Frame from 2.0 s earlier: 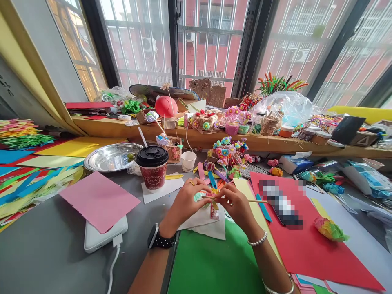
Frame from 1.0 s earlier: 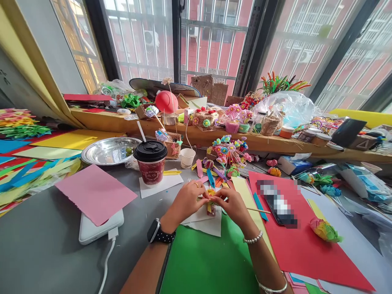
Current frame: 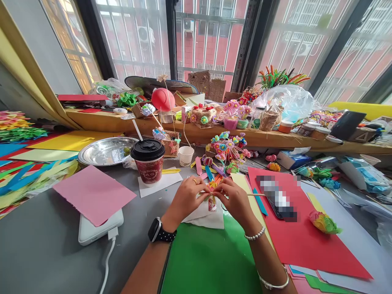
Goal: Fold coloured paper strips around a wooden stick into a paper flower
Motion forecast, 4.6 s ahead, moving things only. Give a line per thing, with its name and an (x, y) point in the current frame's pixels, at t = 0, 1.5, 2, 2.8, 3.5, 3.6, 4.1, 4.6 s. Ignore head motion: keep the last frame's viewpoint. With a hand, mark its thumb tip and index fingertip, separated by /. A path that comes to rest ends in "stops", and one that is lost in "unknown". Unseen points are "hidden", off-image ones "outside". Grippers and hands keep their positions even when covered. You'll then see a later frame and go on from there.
thin wooden stick: (233, 194) (231, 193) (229, 192) (230, 193) (229, 194) (229, 194) (230, 201) (230, 199)
left hand: (210, 194)/(210, 193) (204, 178)/(209, 174) (206, 178)/(210, 177) (205, 178)/(210, 175) (208, 180)/(212, 177) (208, 180)/(212, 177) (212, 184)/(216, 177) (211, 183)/(215, 177)
right hand: (214, 192)/(214, 194) (214, 194)/(213, 193) (215, 192)/(213, 193) (212, 195)/(216, 197) (211, 197)/(217, 199) (211, 197)/(217, 199) (210, 203)/(216, 207) (211, 201)/(214, 208)

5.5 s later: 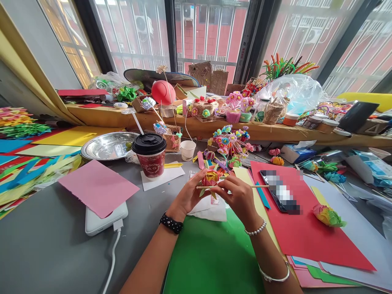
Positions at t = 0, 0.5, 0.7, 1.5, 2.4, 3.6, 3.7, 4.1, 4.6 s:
thin wooden stick: (232, 187) (231, 187) (231, 187) (232, 187) (231, 187) (233, 175) (231, 179) (235, 178) (241, 169)
left hand: (208, 172)/(212, 171) (207, 172)/(212, 171) (207, 172)/(211, 170) (208, 173)/(214, 170) (209, 174)/(214, 169) (208, 172)/(213, 167) (207, 171)/(213, 169) (213, 175)/(218, 171) (206, 171)/(205, 164)
right hand: (213, 188)/(218, 191) (212, 188)/(217, 189) (212, 188)/(217, 189) (211, 188)/(218, 191) (211, 188)/(219, 191) (218, 189)/(229, 183) (217, 190)/(225, 182) (220, 188)/(232, 182) (237, 173)/(237, 172)

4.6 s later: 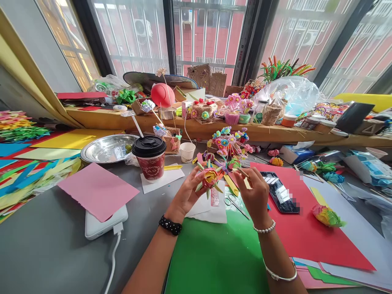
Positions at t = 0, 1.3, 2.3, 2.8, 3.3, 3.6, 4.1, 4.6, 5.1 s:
multicoloured paper flower: (210, 179) (213, 169) (218, 180) (218, 180) (216, 186) (216, 195) (217, 203) (216, 209) (218, 213)
thin wooden stick: (241, 171) (232, 180) (233, 181) (232, 181) (233, 188) (231, 188) (231, 191) (230, 190) (231, 194)
left hand: (205, 173)/(205, 166) (211, 179)/(209, 167) (219, 186)/(223, 179) (219, 186)/(224, 179) (213, 183)/(218, 182) (214, 188)/(218, 189) (215, 191)/(217, 193) (215, 195)/(215, 196) (217, 200)/(216, 199)
right hand: (237, 174)/(236, 174) (225, 180)/(222, 181) (229, 176)/(224, 181) (229, 176)/(224, 181) (221, 182)/(221, 189) (223, 189)/(219, 184) (220, 194)/(218, 192) (218, 198)/(220, 197) (219, 201)/(222, 199)

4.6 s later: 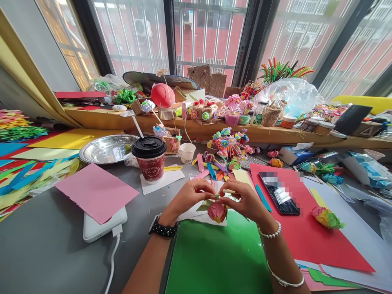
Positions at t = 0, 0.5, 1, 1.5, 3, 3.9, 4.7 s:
multicoloured paper flower: (217, 211) (219, 215) (218, 212) (219, 209) (219, 204) stops
left hand: (215, 196)/(216, 198) (217, 202)/(216, 200) (219, 200)/(217, 197) (218, 198)/(215, 194) (217, 191)/(215, 191) stops
right hand: (218, 200)/(220, 198) (219, 203)/(222, 201) (220, 198)/(221, 198) (220, 197)/(221, 195) (220, 190)/(221, 192) stops

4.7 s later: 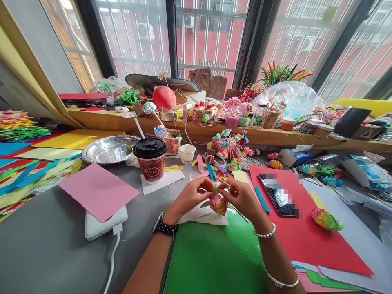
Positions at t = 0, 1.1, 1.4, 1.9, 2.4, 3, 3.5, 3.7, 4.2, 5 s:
multicoloured paper flower: (218, 203) (219, 199) (218, 195) (221, 191) (220, 190) (216, 188) (214, 185) (213, 186) (211, 183) (207, 184)
thin wooden stick: (228, 185) (235, 192) (236, 189) (234, 180) (235, 182) (232, 186) (232, 184) (230, 185) (226, 183) (228, 192)
left hand: (215, 194)/(214, 190) (213, 192)/(214, 194) (212, 188)/(215, 186) (216, 185)/(211, 170) (221, 193)/(220, 183) (218, 185)/(220, 187) (209, 175)/(216, 180) (207, 175)/(215, 177) (205, 174)/(212, 174) (202, 172)/(210, 176)
right hand: (220, 190)/(219, 191) (221, 192)/(220, 194) (222, 189)/(219, 190) (228, 183)/(226, 182) (229, 184)/(223, 178) (226, 184)/(223, 181) (228, 188)/(218, 174) (229, 191)/(216, 176) (228, 189)/(216, 173) (226, 193)/(210, 177)

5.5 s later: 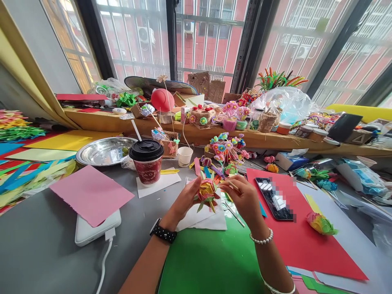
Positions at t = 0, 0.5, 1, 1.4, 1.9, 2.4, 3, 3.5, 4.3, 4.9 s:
multicoloured paper flower: (207, 191) (206, 178) (207, 181) (210, 185) (208, 189) (207, 191) (209, 189) (207, 188) (208, 188) (211, 192)
thin wooden stick: (230, 187) (229, 187) (240, 191) (237, 193) (234, 194) (235, 195) (230, 194) (228, 194) (239, 199) (245, 205)
left hand: (202, 177)/(213, 185) (201, 178)/(203, 172) (202, 182)/(207, 176) (205, 185)/(210, 177) (207, 185)/(210, 181) (205, 187)/(206, 187) (210, 193)/(211, 194) (208, 194)/(211, 195) stops
right hand: (223, 185)/(220, 186) (218, 186)/(215, 188) (224, 190)/(223, 191) (221, 196)/(220, 192) (217, 197)/(219, 196) (211, 193)/(213, 195) stops

